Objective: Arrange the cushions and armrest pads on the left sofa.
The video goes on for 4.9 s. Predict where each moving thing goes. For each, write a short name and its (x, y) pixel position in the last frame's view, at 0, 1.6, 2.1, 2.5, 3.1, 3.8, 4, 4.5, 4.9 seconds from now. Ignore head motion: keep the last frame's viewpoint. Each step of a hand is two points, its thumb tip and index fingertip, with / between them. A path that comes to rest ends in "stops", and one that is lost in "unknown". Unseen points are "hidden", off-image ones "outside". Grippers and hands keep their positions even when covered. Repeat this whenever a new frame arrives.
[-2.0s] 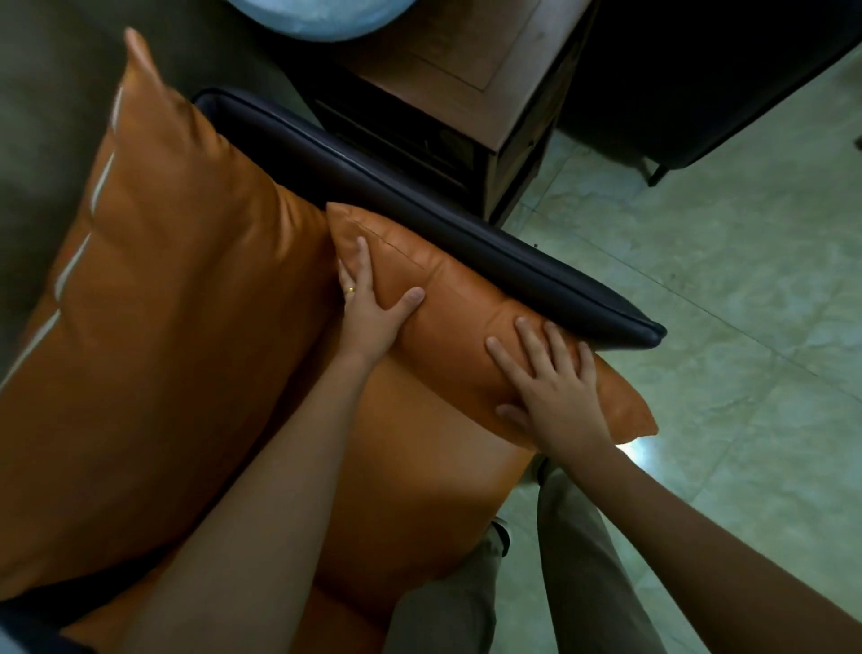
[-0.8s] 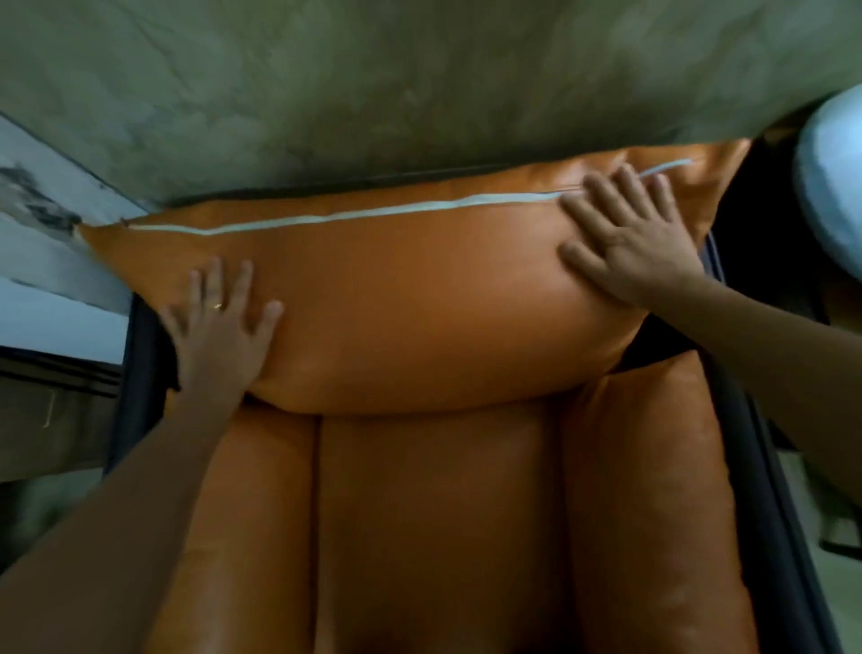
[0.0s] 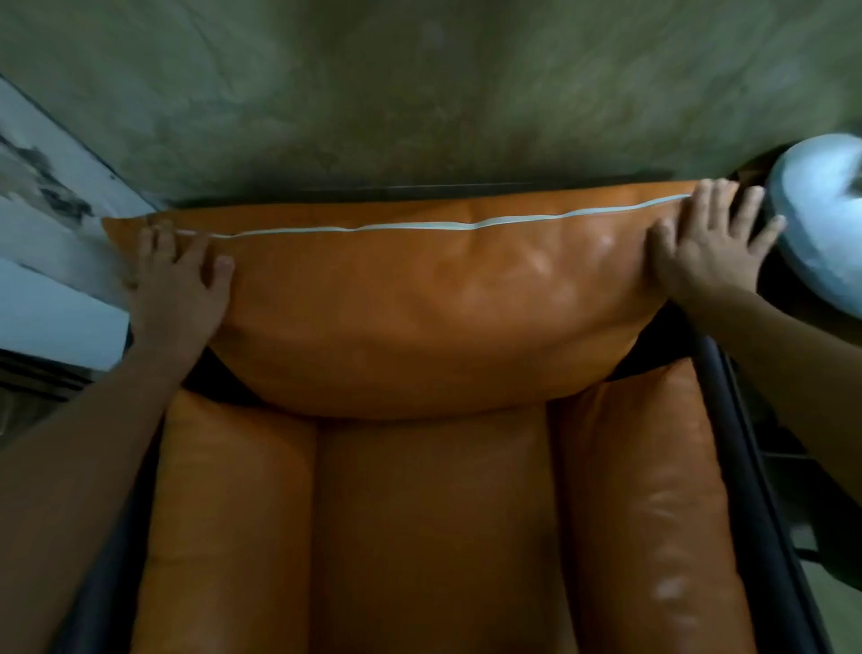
large orange back cushion with white zipper: (431, 299) (421, 288) (420, 278) (440, 272) stops
orange armrest pad: (229, 533) (229, 533) (229, 533) (229, 533) (183, 587) (194, 586) (185, 597) (199, 556) (190, 528)
left hand: (225, 254)/(204, 243) (387, 386)/(316, 386) (389, 361)/(317, 362) (380, 455)/(319, 422) outside/(128, 624) outside outside outside (188, 643)/outside
right hand: (663, 225)/(700, 195) (477, 374)/(547, 370) (476, 358)/(543, 352) (452, 415)/(509, 378) (191, 547)/(164, 531) (197, 501)/(167, 466) (194, 503)/(164, 462) (207, 463)/(181, 426) (208, 451)/(181, 404)

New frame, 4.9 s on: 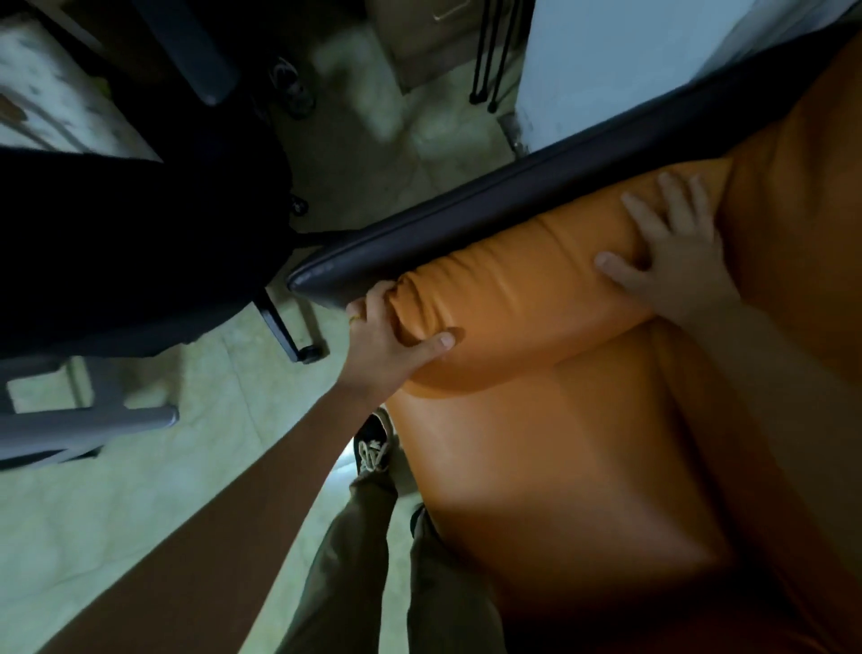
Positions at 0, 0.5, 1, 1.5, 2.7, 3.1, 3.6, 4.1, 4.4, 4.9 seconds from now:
orange armrest pad: (539, 286) (524, 286) (525, 286) (499, 282) stops
left hand: (453, 337)/(393, 281) (505, 343)/(460, 267) (460, 322)/(445, 258) (616, 489)/(676, 460) outside outside outside outside outside outside
right hand: (605, 257)/(629, 196) (559, 273)/(554, 238) (635, 269)/(670, 226) (726, 557)/(779, 557) outside outside outside outside outside outside

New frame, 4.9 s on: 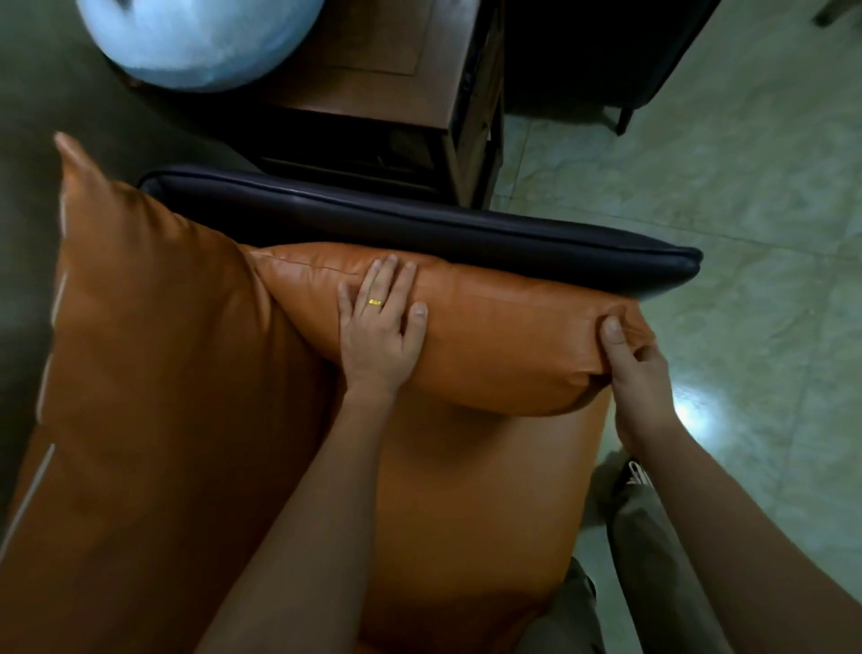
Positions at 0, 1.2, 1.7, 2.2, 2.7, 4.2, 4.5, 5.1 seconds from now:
left hand: (419, 303)/(411, 267) (401, 345)/(358, 317) (574, 604)/(528, 582) outside outside outside outside (526, 631)/(488, 629)
right hand: (602, 321)/(602, 306) (628, 382)/(667, 309) (663, 512)/(629, 452) outside/(669, 622) outside (524, 635)/(490, 619) (538, 575)/(504, 557) (535, 568)/(506, 555)

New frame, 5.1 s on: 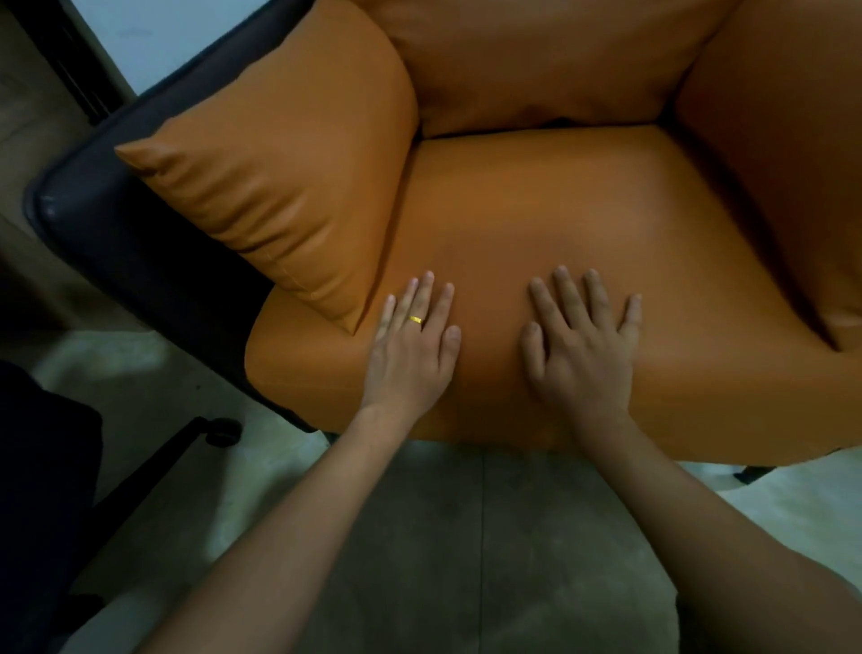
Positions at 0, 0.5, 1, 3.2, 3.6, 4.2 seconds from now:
left hand: (452, 326)/(441, 285) (452, 324)/(443, 285) (498, 327)/(492, 287) (737, 374)/(754, 317) (742, 370)/(757, 321) outside
right hand: (537, 322)/(545, 279) (543, 321)/(553, 283) (628, 317)/(684, 296) unknown

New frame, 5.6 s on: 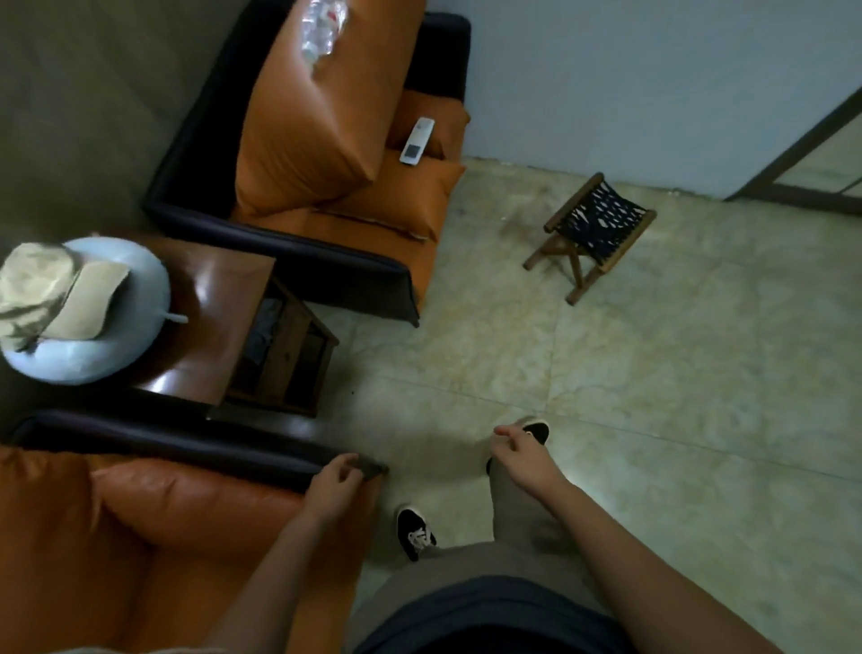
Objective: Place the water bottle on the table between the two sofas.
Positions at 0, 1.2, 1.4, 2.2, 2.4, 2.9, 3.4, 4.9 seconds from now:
clear plastic water bottle: (322, 27) (322, 27) (322, 27) (321, 26) (323, 41) (309, 29) (344, 142) (131, 318)
left hand: (356, 473)/(358, 462) (358, 205)/(350, 198) (320, 150)/(310, 145) (325, 20)/(294, 23) (336, 33)/(299, 21) (301, 55)/(261, 59) (405, 207)/(380, 216) (147, 309)/(114, 328)
right hand: (495, 443)/(494, 429) (469, 144)/(469, 149) (422, 107)/(417, 109) outside (338, 24)/(301, 18) (329, 13)/(306, 12) (366, 132)/(326, 130) (144, 327)/(100, 313)

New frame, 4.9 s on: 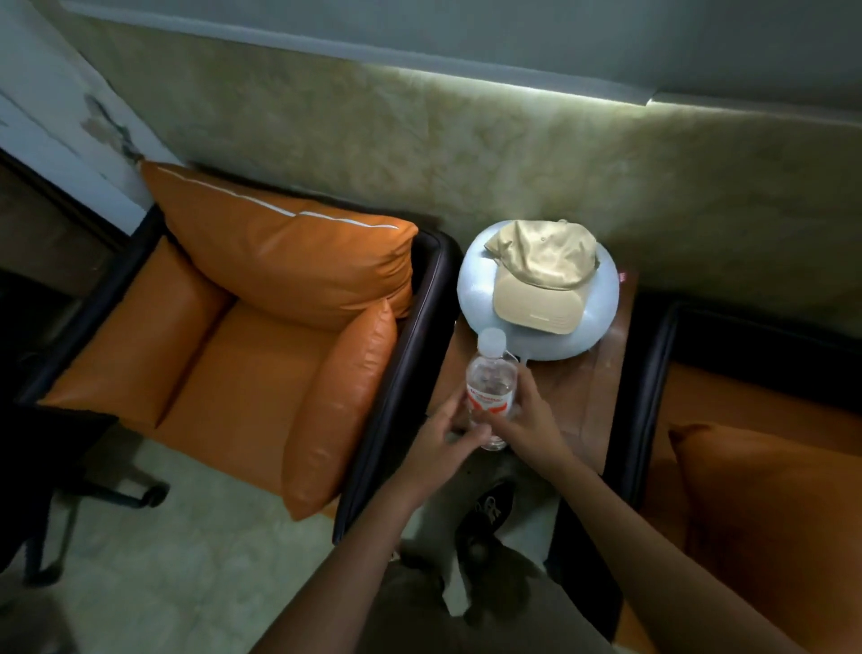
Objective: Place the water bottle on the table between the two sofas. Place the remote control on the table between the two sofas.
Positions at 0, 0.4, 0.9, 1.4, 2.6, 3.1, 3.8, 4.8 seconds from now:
clear plastic water bottle: (492, 390) (474, 364) (476, 360) (474, 347) stops
left hand: (492, 427)/(478, 381) (489, 389)/(470, 342) (469, 388)/(460, 349) (461, 337)/(477, 341) (400, 402)/(409, 398) (439, 515)/(447, 521) outside outside
right hand: (477, 413)/(496, 365) (467, 378)/(490, 337) (485, 383)/(499, 356) (477, 355)/(475, 337) (489, 478)/(514, 462) outside/(552, 642) outside outside

